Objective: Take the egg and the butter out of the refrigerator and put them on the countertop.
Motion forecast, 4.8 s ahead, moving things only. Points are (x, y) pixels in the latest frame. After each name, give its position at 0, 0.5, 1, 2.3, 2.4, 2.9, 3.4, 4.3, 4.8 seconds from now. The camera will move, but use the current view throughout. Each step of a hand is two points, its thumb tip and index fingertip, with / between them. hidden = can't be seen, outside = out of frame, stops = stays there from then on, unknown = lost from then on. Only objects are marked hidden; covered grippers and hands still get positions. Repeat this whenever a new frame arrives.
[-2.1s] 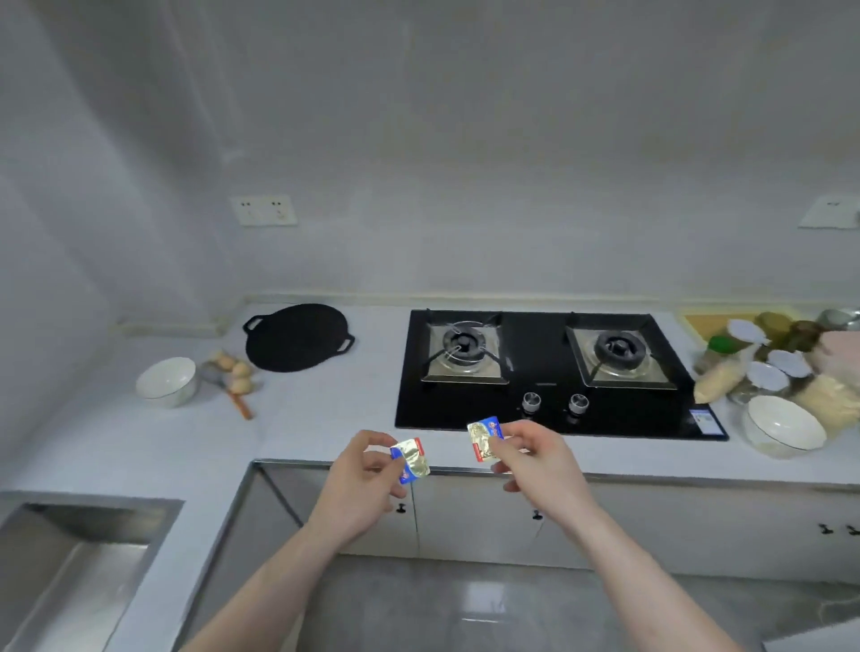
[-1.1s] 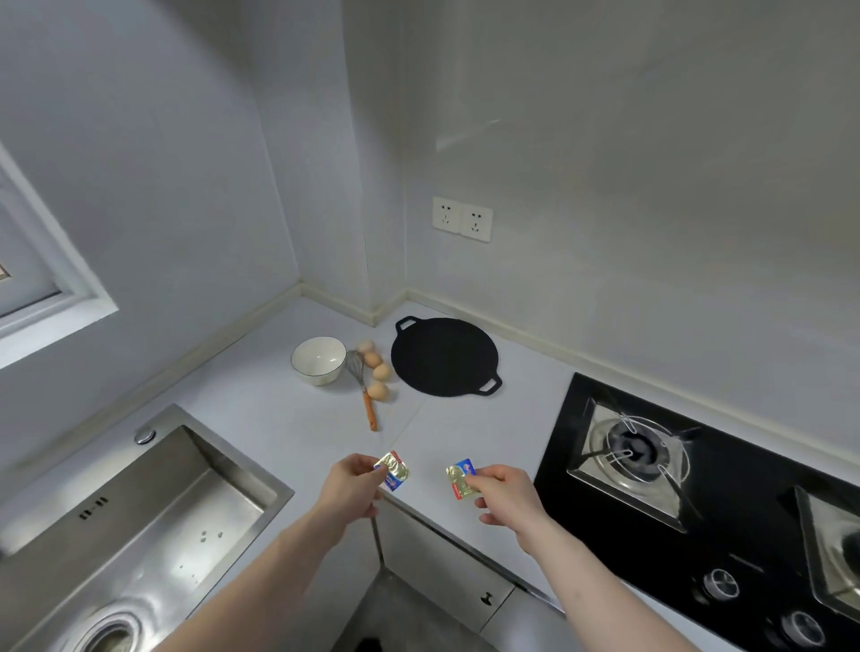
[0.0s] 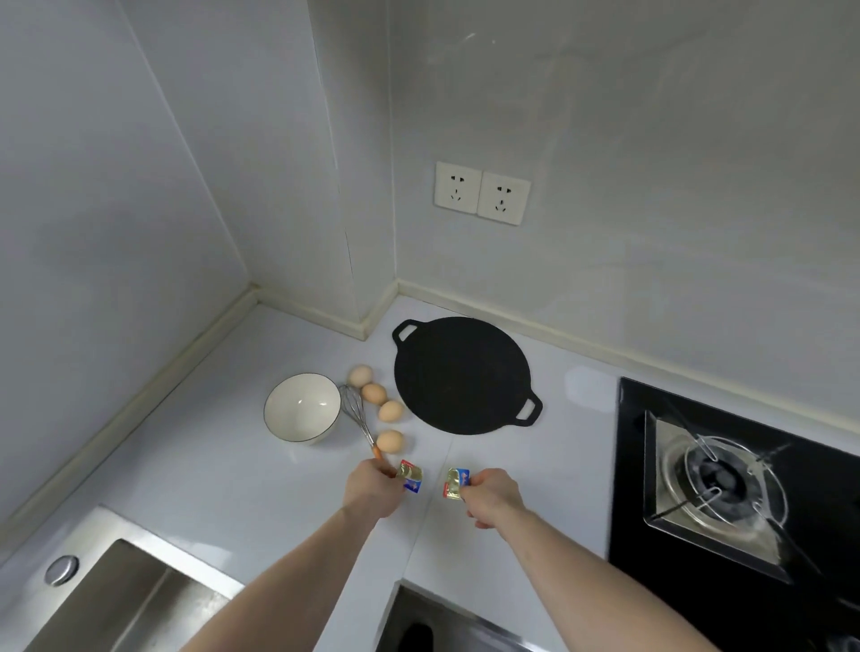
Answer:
small foil butter packet: (457, 484) (434, 480) stops
left hand: (401, 477)/(399, 483) (389, 475)/(386, 477) (414, 501)/(406, 489) unknown
right hand: (470, 494)/(463, 497) (445, 492)/(436, 488) (465, 510)/(467, 492) unknown

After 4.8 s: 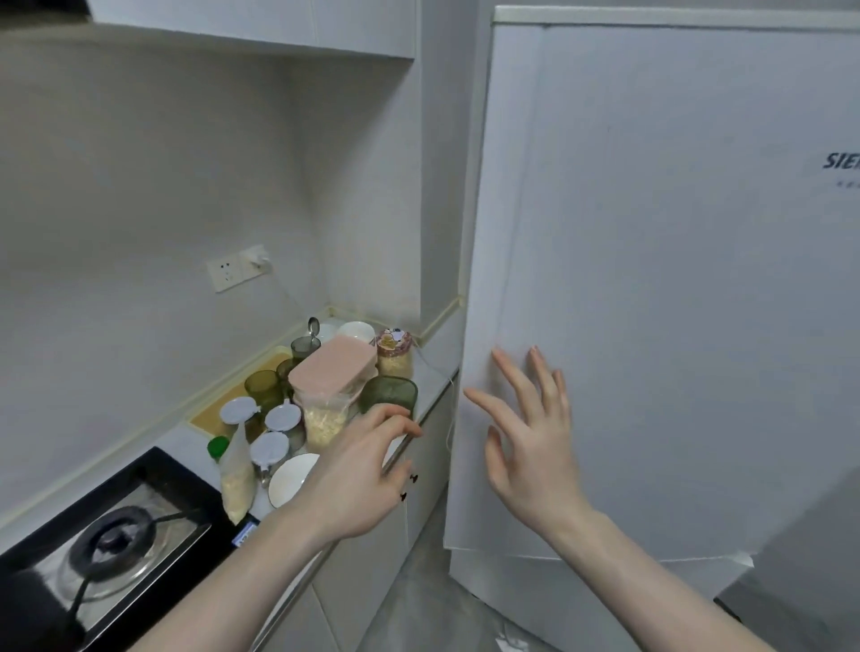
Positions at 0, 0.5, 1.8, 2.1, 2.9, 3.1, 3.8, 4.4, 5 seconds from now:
white refrigerator door: (665, 302) (606, 254) hidden hidden hidden hidden hidden hidden hidden
left hand: (410, 458)/(421, 432) (401, 384)/(410, 362) (231, 594)/(219, 558) outside unknown
right hand: (505, 432)/(473, 390) (520, 359)/(506, 314) (312, 466)/(274, 439) outside unknown

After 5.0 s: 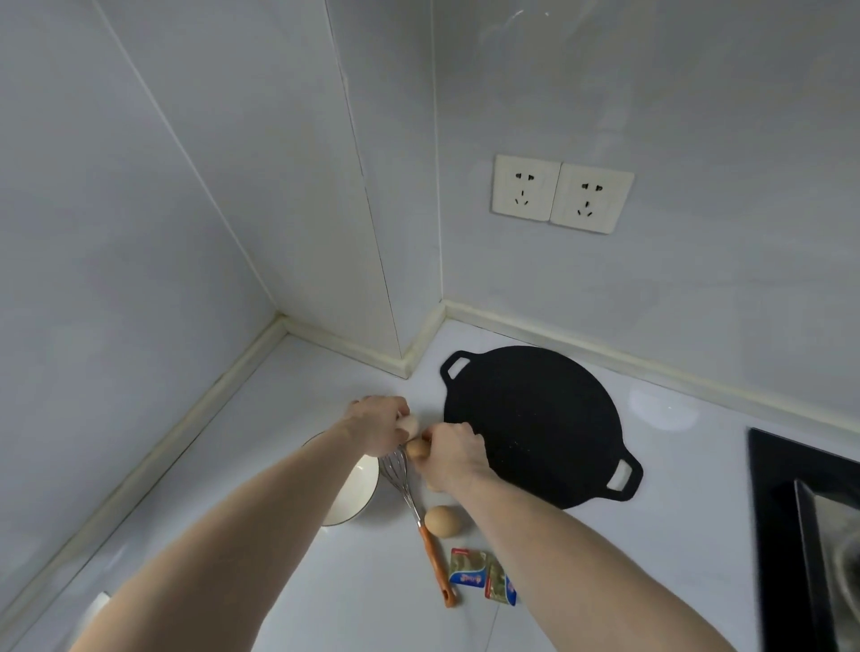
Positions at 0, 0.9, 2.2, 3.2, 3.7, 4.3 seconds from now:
pale egg: (407, 426) (610, 392) (613, 375) stops
brown egg: (418, 448) (653, 411) (628, 399) stops
brown egg: (447, 484) (447, 484) (447, 484) (447, 484) (448, 469) (672, 414)
brown egg: (442, 520) (442, 520) (442, 520) (440, 519) (484, 507) (693, 416)
left hand: (405, 429)/(407, 414) (607, 399)/(603, 376) (531, 386)/(542, 359) (446, 492)/(456, 466) (455, 477)/(451, 451) (663, 418)/(653, 394)
right hand: (418, 452)/(427, 451) (652, 407)/(654, 423) (632, 405)/(639, 396) (433, 524)/(455, 531) (484, 522)/(492, 504) (690, 420)/(692, 428)

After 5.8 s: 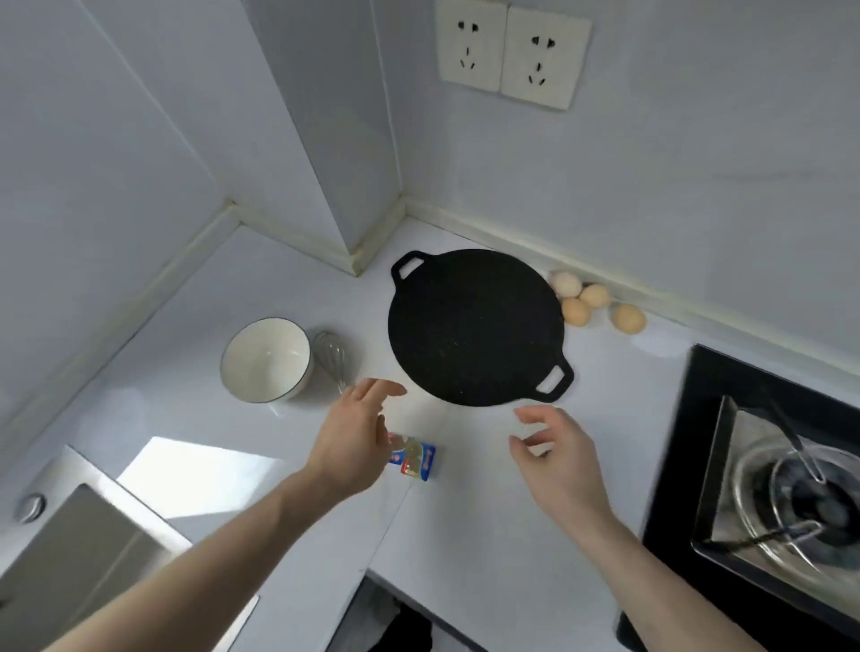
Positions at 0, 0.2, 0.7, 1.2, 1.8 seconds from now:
small foil butter packet: (396, 450) (396, 450) (391, 448) (444, 458) (596, 360)
small foil butter packet: (418, 460) (418, 460) (472, 477) (537, 470) (643, 371)
left hand: (374, 419)/(404, 391) (366, 465)/(384, 422) (390, 462)/(396, 437) (446, 466)/(443, 456) (582, 363)/(598, 341)
right hand: (514, 438)/(517, 413) (404, 493)/(423, 438) (474, 490)/(465, 466) (550, 491)/(538, 459) (653, 378)/(649, 352)

